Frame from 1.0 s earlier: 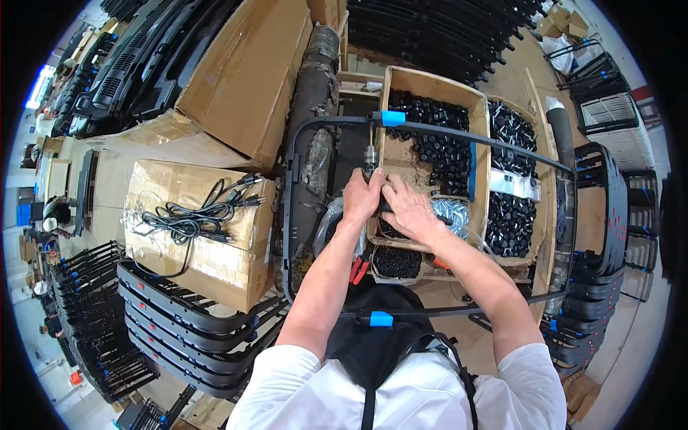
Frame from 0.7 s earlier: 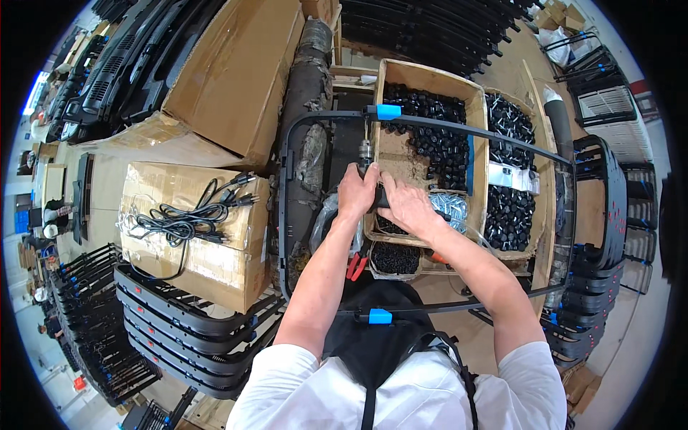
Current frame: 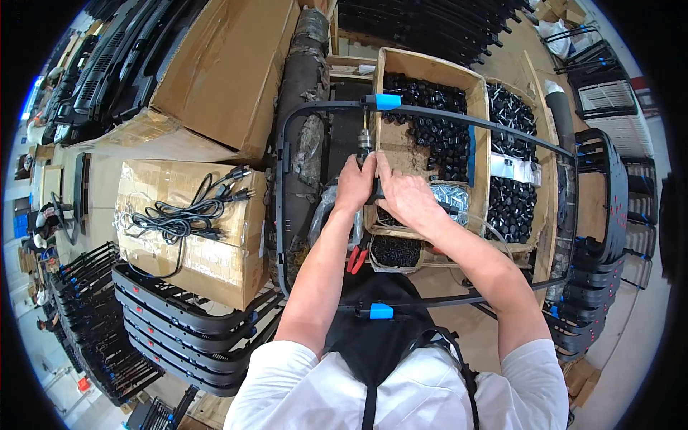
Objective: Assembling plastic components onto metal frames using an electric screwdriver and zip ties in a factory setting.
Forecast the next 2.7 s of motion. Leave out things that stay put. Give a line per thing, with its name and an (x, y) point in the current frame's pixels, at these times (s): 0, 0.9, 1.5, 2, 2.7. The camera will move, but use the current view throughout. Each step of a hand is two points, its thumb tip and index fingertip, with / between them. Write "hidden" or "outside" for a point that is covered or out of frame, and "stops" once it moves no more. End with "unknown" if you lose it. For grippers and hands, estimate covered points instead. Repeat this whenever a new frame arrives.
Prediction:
right hand: (383, 204)/(385, 155) (385, 203)/(390, 165) (385, 202)/(390, 172) (387, 201)/(391, 160) (385, 201)/(391, 155)

